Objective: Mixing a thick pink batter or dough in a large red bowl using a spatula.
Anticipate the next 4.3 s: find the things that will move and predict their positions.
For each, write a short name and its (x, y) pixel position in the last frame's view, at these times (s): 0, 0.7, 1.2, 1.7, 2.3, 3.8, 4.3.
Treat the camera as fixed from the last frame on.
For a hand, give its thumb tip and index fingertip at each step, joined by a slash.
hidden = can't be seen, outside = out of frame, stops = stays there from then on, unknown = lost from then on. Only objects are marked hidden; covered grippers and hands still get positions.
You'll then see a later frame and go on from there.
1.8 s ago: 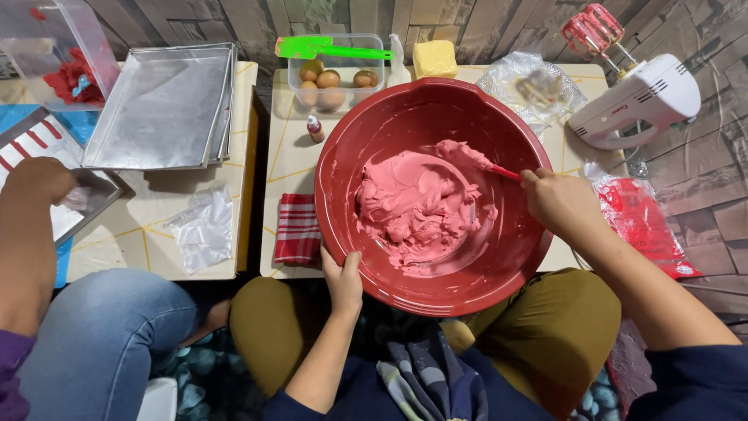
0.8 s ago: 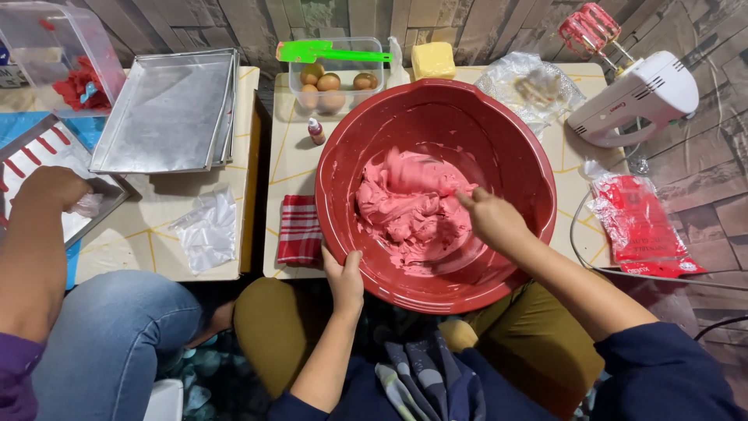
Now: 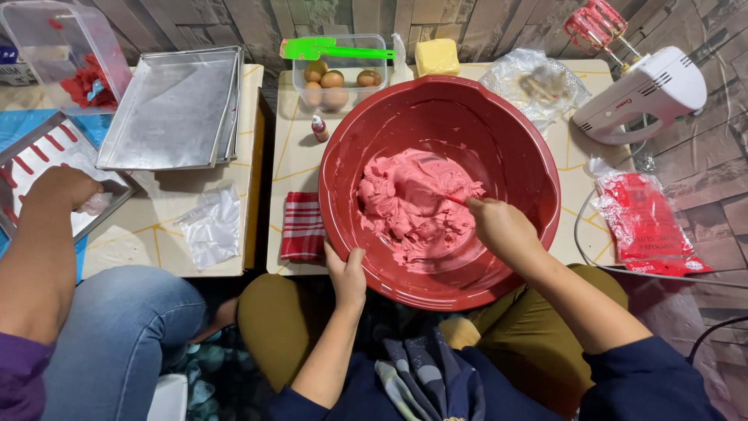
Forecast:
red spatula: (451, 198) (461, 227) (454, 192) (468, 164) (476, 236) (479, 185) (473, 225)
right hand: (485, 216)/(468, 205) (494, 240)/(486, 232) (478, 214)/(466, 202) (488, 199)/(484, 192) (519, 261)/(505, 247) (514, 221)/(505, 208) (513, 246)/(502, 241)

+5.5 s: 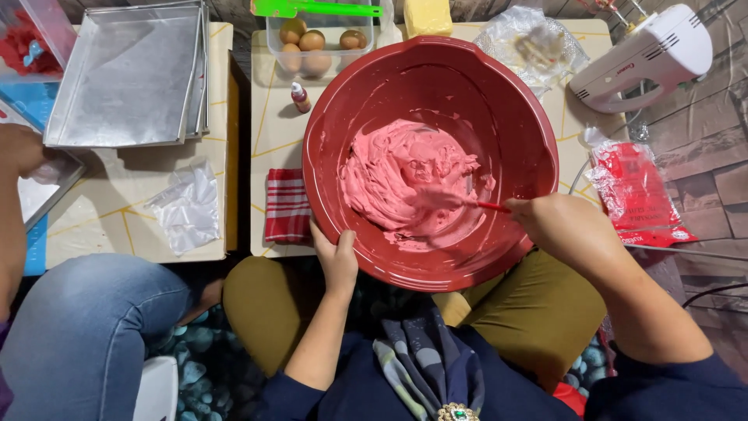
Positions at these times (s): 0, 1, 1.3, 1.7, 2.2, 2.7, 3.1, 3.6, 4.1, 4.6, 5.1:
red spatula: (477, 202) (413, 158) (465, 181) (434, 189) (480, 170) (444, 165) (476, 195) (494, 160) (436, 219) (478, 178) (414, 210)
left hand: (347, 232)/(323, 204) (353, 237)/(327, 205) (354, 237)/(326, 206) (353, 236)/(326, 205) (353, 236)/(326, 205) (352, 236)/(325, 205) (353, 236)/(325, 204) (353, 237)/(325, 205) (353, 236)/(327, 204) (353, 238)/(326, 206) (391, 258)/(350, 243)
right hand: (523, 217)/(509, 208) (430, 174)/(431, 178) (497, 185)/(493, 184) (456, 209)/(445, 195) (502, 184)/(497, 184) (463, 192)/(449, 175) (527, 210)/(506, 198) (525, 161)/(527, 168) (442, 224)/(448, 226) (503, 193)/(503, 195) (425, 228)/(424, 227)

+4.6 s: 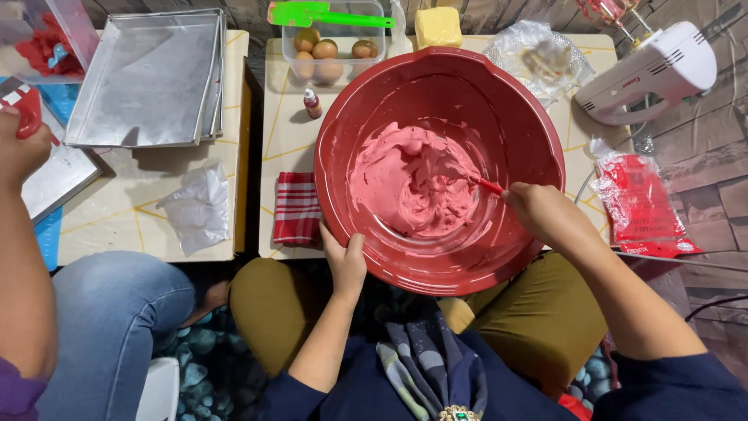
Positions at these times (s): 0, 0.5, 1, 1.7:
large red mixing bowl: (439, 171) (448, 177) stops
red spatula: (485, 184) (421, 214) (465, 235) (452, 242)
left hand: (361, 240)/(335, 208) (398, 260)/(357, 245) (344, 152)/(326, 132) (349, 156)/(347, 139)
right hand: (510, 199)/(510, 201) (432, 232)/(431, 230) (501, 250)/(502, 248) (472, 249)/(479, 252)

